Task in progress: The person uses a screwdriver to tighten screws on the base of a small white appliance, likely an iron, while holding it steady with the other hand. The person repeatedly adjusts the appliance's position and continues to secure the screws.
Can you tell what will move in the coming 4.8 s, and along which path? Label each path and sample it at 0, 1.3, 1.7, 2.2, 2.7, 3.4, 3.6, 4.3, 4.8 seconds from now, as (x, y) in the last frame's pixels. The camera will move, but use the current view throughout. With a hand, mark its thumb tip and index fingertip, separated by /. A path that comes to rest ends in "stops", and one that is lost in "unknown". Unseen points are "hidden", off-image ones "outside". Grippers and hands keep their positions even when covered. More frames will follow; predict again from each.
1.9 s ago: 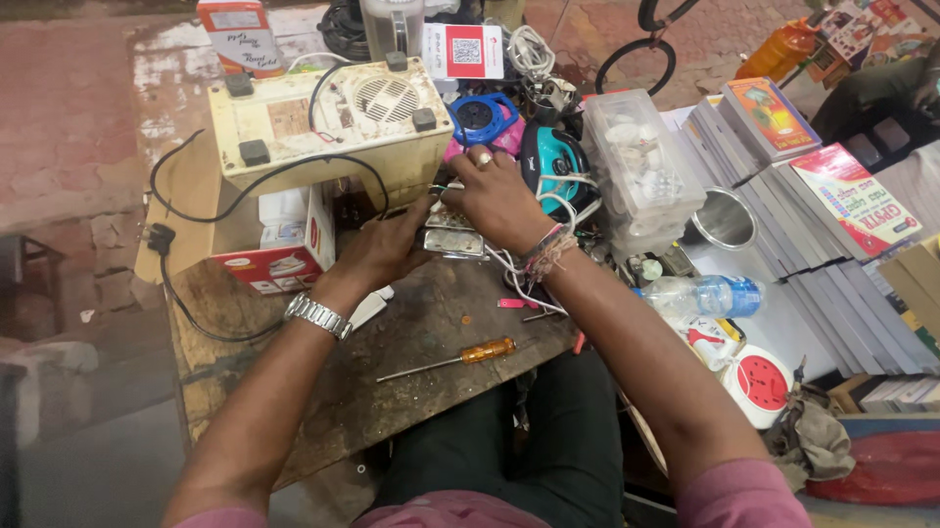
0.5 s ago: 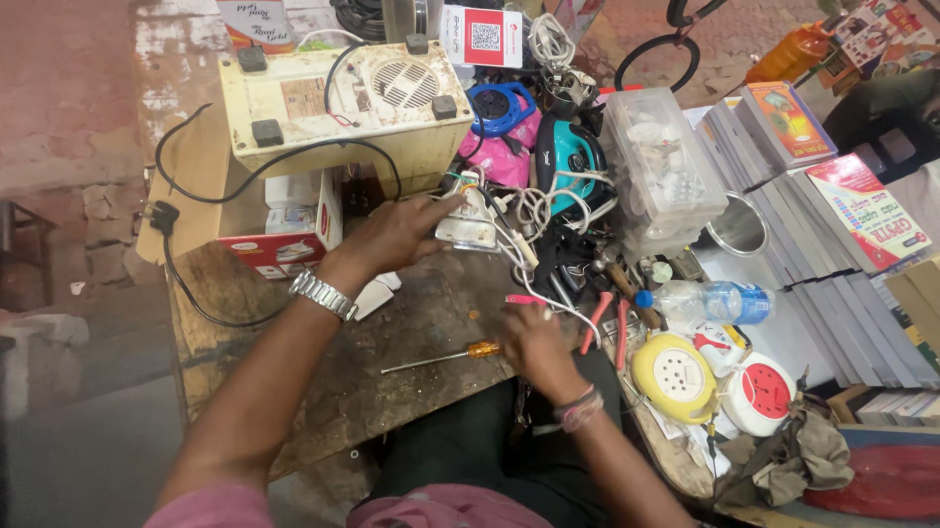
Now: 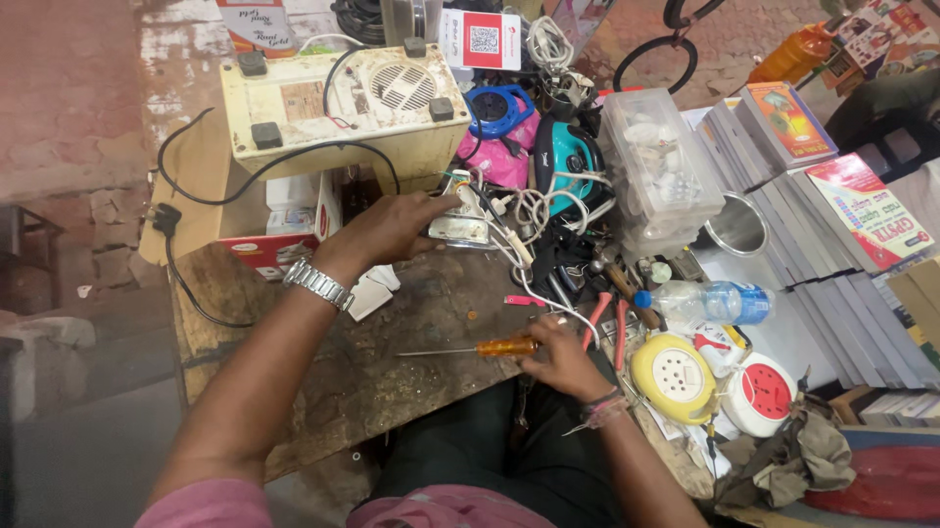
orange-handled screwdriver: (477, 349) (535, 189) (535, 181) (534, 174) (529, 168) (508, 176) (515, 169) (506, 164) (509, 173)
small white electric iron: (461, 216) (482, 227) (481, 227) (479, 228) (477, 228) (478, 231) (471, 224) stops
left hand: (434, 249)/(457, 201) (454, 253)/(476, 202) (457, 258)/(476, 203) (452, 258)/(473, 206) (451, 259)/(477, 196) (453, 265)/(471, 202) (451, 256)/(466, 203) stops
right hand: (518, 361)/(516, 335) (517, 192)/(553, 131) (510, 188)/(538, 119) (508, 183)/(533, 114) (498, 176)/(510, 117) (490, 192)/(480, 138) (498, 178)/(487, 125) (499, 165)/(488, 114) (486, 173)/(489, 108)

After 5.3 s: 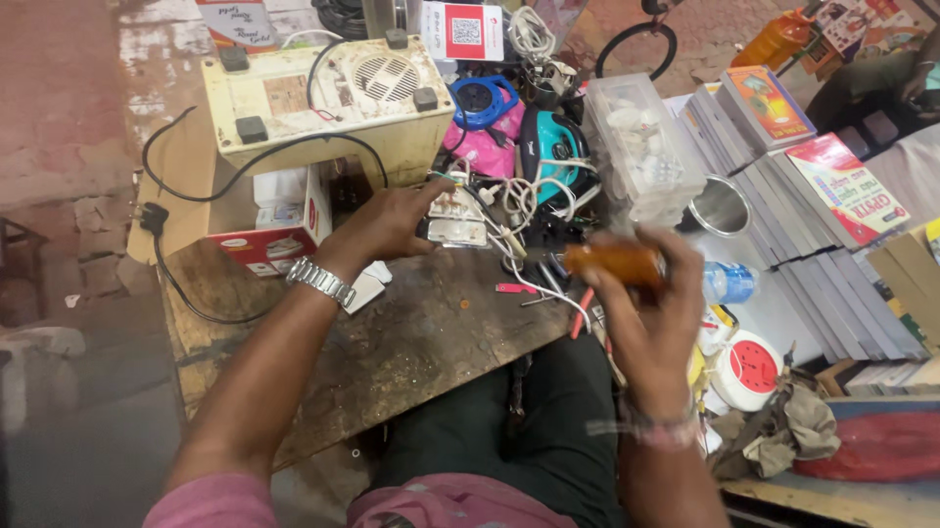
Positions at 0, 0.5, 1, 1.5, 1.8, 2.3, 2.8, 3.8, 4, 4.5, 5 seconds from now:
orange-handled screwdriver: (580, 260) (461, 344) (445, 376) stops
small white electric iron: (457, 217) (444, 229) (455, 266) (433, 232) stops
left hand: (430, 250)/(448, 186) (422, 265)/(431, 176) (448, 328)/(445, 253) (436, 278)/(437, 225) (417, 286)/(432, 233) (435, 288)/(422, 261) (427, 278)/(421, 271) (434, 277)/(424, 278) (434, 276)/(425, 276) (435, 274)/(428, 275) (427, 298)/(420, 286)
right hand: (595, 273)/(639, 236) (476, 369)/(479, 359) (485, 315)/(491, 288) (455, 272)/(466, 249) (450, 282)/(454, 259) (460, 288)/(464, 254) (447, 305)/(449, 283) (462, 283)/(459, 269) (461, 284)/(458, 270) (464, 278)/(462, 264) (456, 307)/(448, 290)

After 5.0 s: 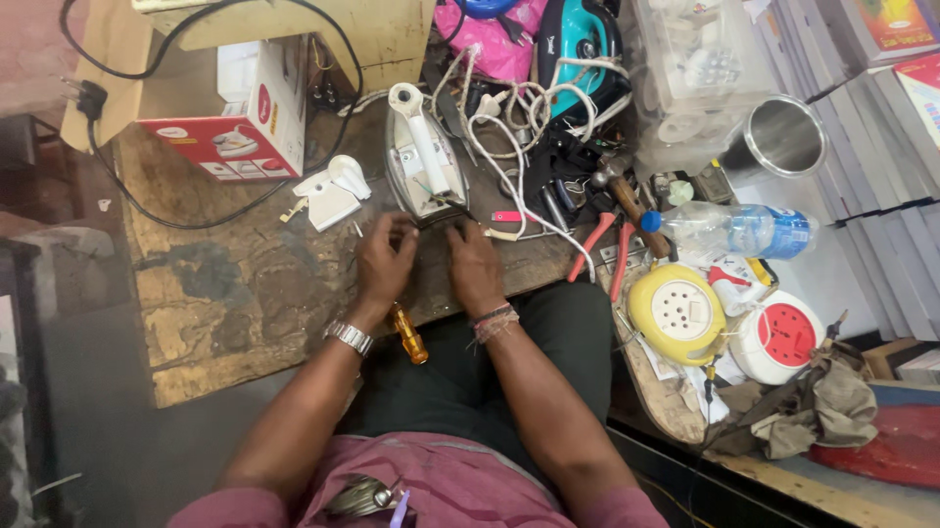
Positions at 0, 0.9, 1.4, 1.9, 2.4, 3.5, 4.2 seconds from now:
left hand: (417, 225)/(411, 212) (420, 213)/(417, 203) (424, 209)/(419, 194) (419, 209)/(427, 171) (418, 214)/(428, 181) (428, 212)/(438, 175) (433, 207)/(442, 165)
right hand: (451, 238)/(444, 219) (418, 223)/(422, 199) (416, 224)/(423, 198) (420, 205)/(422, 195) (416, 210)/(420, 200) (424, 206)/(426, 198) (423, 207)/(423, 193)

